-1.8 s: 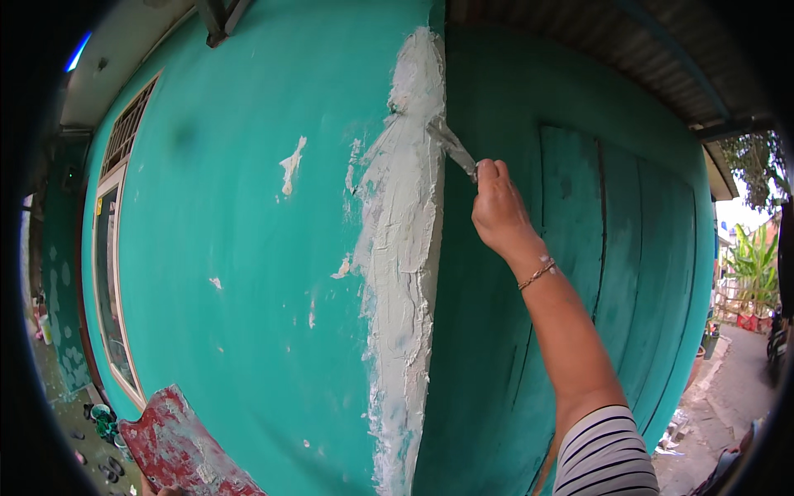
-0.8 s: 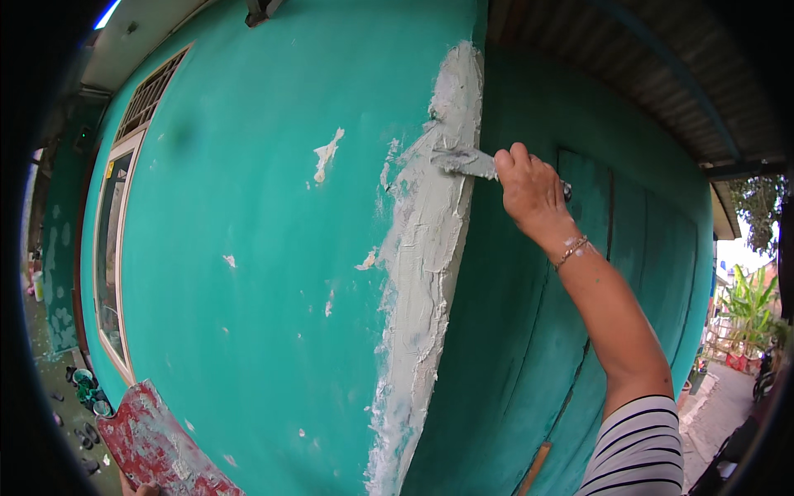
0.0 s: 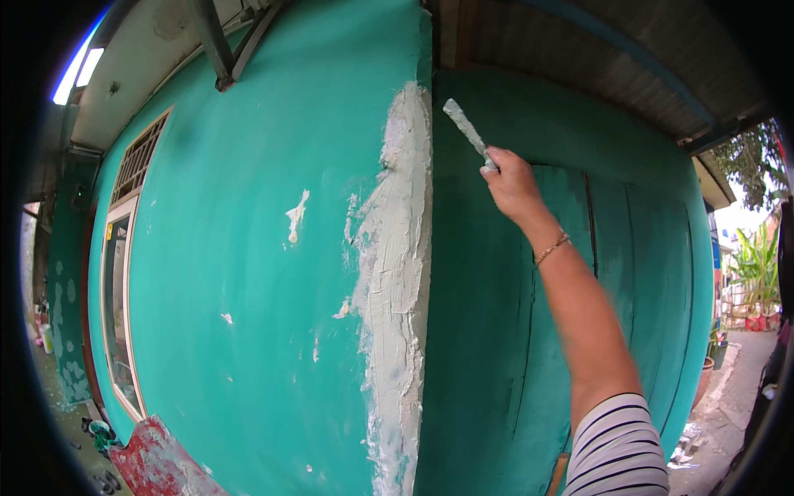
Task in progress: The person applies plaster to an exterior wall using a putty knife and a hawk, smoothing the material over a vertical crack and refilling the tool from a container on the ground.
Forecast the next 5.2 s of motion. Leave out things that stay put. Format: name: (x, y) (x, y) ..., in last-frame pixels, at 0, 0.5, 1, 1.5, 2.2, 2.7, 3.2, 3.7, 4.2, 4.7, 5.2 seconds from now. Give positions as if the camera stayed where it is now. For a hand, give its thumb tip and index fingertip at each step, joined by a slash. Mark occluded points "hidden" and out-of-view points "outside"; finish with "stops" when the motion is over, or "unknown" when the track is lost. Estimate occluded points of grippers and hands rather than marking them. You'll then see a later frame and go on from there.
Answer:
metal putty knife: (476, 140) (466, 216) (466, 220) (450, 94) (467, 136) (483, 178) (483, 228) (447, 247) (465, 303) (432, 277) (438, 303)
red plaster-smeared board (hawk): (161, 465) (134, 459) (144, 476) (139, 477) (135, 474) (157, 464) (172, 473) (181, 482) (180, 487) outside outside
left hand: outside/(138, 478) outside/(113, 470) outside outside outside/(126, 487) (145, 489)/(136, 472) (153, 492)/(145, 477) outside/(151, 479) outside/(154, 489) outside unknown
right hand: (487, 167)/(482, 150) (497, 244)/(476, 221) (509, 233)/(489, 219) (474, 109)/(468, 111) (496, 156)/(479, 144) (516, 203)/(493, 180) (511, 259)/(496, 233) (462, 290)/(453, 241) (483, 335)/(472, 304) (436, 279)/(449, 305) (436, 307)/(447, 331)

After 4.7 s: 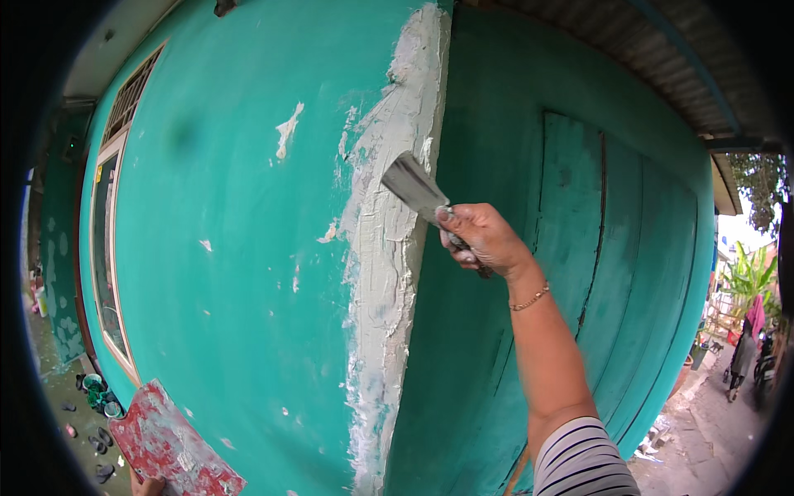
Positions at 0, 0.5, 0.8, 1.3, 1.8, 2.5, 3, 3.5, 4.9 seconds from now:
metal putty knife: (434, 208) (437, 239) (473, 293) (433, 248) (457, 291) (509, 209) (440, 136) (442, 193) (465, 234)
red plaster-smeared board (hawk): (167, 446) (143, 468) (138, 473) (160, 468) (140, 465) (128, 459) outside hidden (166, 495)
left hand: (155, 471)/(141, 452) (134, 495)/(129, 492) outside/(124, 495) (142, 483)/(131, 463) (123, 479)/(117, 471) (116, 484)/(117, 477) unknown
right hand: (439, 210)/(450, 242) (434, 243)/(444, 271) (473, 287)/(472, 317) (432, 245)/(436, 275) (459, 294)/(462, 326) (506, 236)/(505, 224) (434, 162)/(438, 146) (437, 217)/(436, 195) (484, 259)/(473, 231)

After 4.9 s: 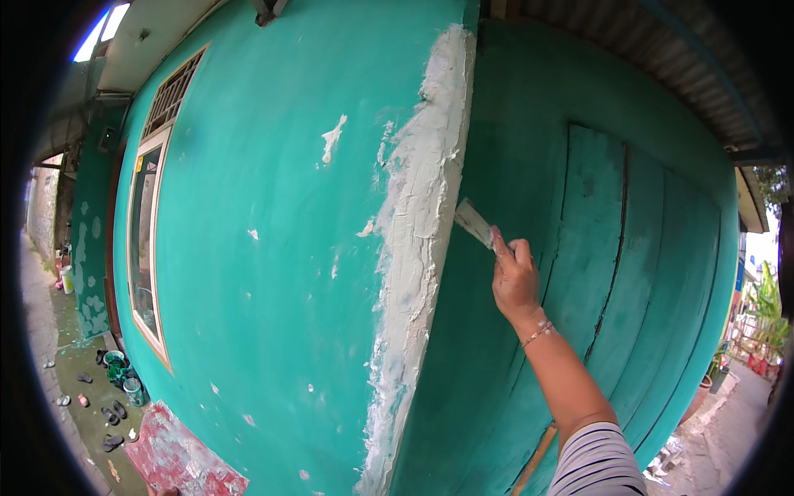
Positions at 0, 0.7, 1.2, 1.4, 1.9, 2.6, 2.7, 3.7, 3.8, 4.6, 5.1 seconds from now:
metal putty knife: (486, 236) (457, 222) (465, 154) (472, 180) (472, 236) (481, 121) (479, 141) (454, 321) (452, 337) (464, 260) (466, 216)
red plaster-smeared board (hawk): (177, 458) (169, 445) (169, 446) (168, 442) (183, 444) (186, 461) stops
left hand: (167, 484)/(168, 483) (156, 467)/(155, 457) (155, 464)/(152, 453) (157, 464)/(153, 450) (171, 467)/(167, 450) (175, 485)/(173, 478) (173, 486)/(171, 479) (169, 486)/(166, 476) stops
right hand: (503, 260)/(494, 233) (462, 265)/(465, 218) (496, 185)/(470, 145) (511, 200)/(477, 165) (488, 240)/(455, 216) (494, 132)/(485, 109) (491, 153)/(481, 128) (468, 328)/(447, 298) (468, 344)/(446, 316) (476, 276)/(460, 246) (489, 229)/(467, 201)

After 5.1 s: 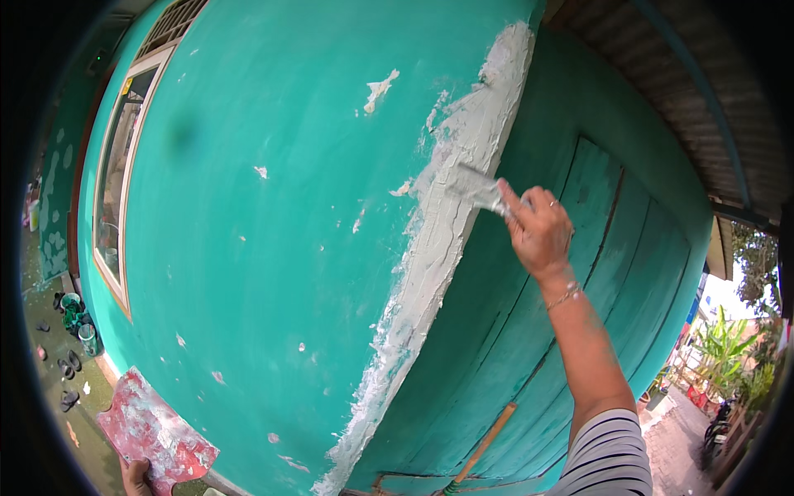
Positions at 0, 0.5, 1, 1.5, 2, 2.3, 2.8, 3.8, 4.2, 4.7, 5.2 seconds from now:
metal putty knife: (494, 198) (507, 205) (449, 365) (426, 346) (469, 233) (505, 198) (477, 248) (446, 343) (499, 173) (442, 321) (500, 171)
red plaster-smeared board (hawk): (153, 432) (140, 437) (149, 439) (164, 476) (175, 487) (174, 470) (184, 445) (170, 438) (178, 437) (165, 438) (177, 424)
left hand: (139, 462)/(135, 448) (128, 462)/(131, 463) (136, 470)/(128, 445) outside/(146, 489) outside outside/(153, 479) (177, 478)/(158, 450) (159, 468)/(144, 437) (167, 468)/(152, 434) (159, 464)/(152, 448) (161, 444)/(163, 445)
right hand: (510, 215)/(501, 185) (510, 226)/(516, 192) (458, 364)/(457, 355) (431, 338)/(435, 329) (462, 238)/(468, 231) (494, 214)/(495, 209) (481, 263)/(486, 266) (467, 343)/(442, 327) (520, 188)/(496, 166) (467, 325)/(440, 307) (520, 183)/(496, 160)

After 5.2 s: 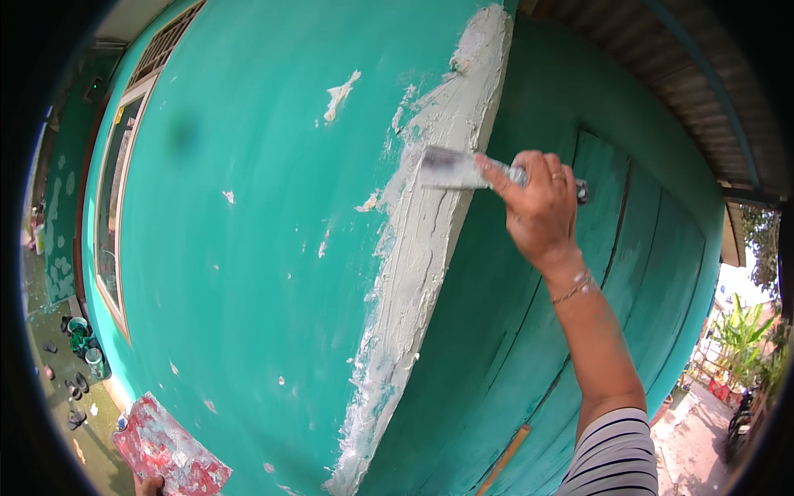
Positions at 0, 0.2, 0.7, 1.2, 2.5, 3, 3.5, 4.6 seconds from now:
metal putty knife: (486, 174) (511, 106) (501, 123) (462, 239) (484, 159) (530, 116) (465, 270) (445, 362)
red plaster-smeared board (hawk): (166, 450) (169, 449) (160, 446) (160, 448) (163, 454) (155, 463) (150, 469) (156, 462)
left hand: (151, 468)/(153, 469) (152, 470)/(156, 470) (146, 471)/(146, 466) (147, 470)/(147, 460) (153, 477)/(150, 460) (146, 486)/(143, 470) (139, 491)/(136, 475) (139, 484)/(136, 464)
right hand: (513, 184)/(480, 160) (532, 128)/(504, 106) (521, 149)/(503, 126) (498, 231)/(474, 219) (514, 196)/(489, 151) (548, 146)/(533, 112) (490, 279)/(465, 255) (458, 381)/(439, 352)

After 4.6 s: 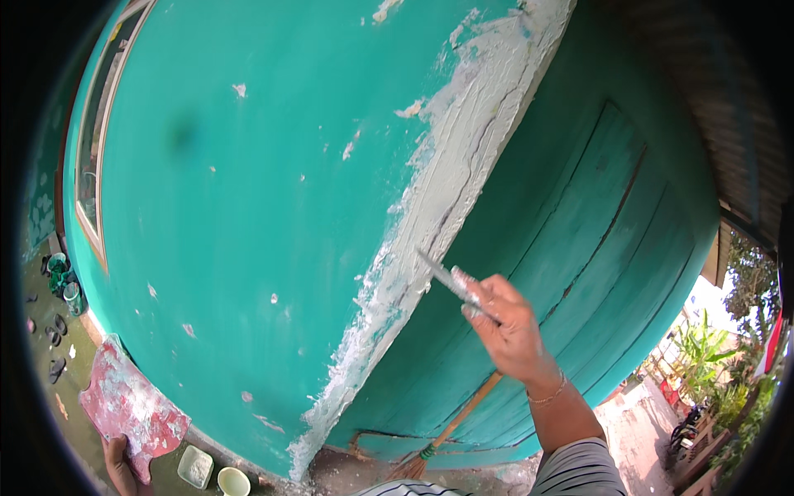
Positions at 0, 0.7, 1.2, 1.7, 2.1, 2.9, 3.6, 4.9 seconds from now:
metal putty knife: (459, 291) (423, 370) (502, 236) (463, 282) (455, 311) (450, 321) (425, 305) (494, 225)
red plaster-smeared board (hawk): (131, 407) (120, 395) (116, 386) (150, 390) (157, 399) (142, 415) (144, 420) (173, 412)
left hand: (117, 438)/(112, 413) (100, 424)/(102, 410) (94, 410)/(95, 406) (126, 413)/(125, 402) (138, 432)/(126, 391) (127, 449)/(119, 414) (130, 452)/(117, 415) (159, 446)/(145, 403)
right hand: (468, 313)/(455, 279) (418, 384)/(413, 369) (498, 257)/(503, 236) (469, 302)/(469, 276) (453, 338)/(469, 301) (448, 342)/(461, 317) (438, 312)/(433, 303) (509, 259)/(513, 228)

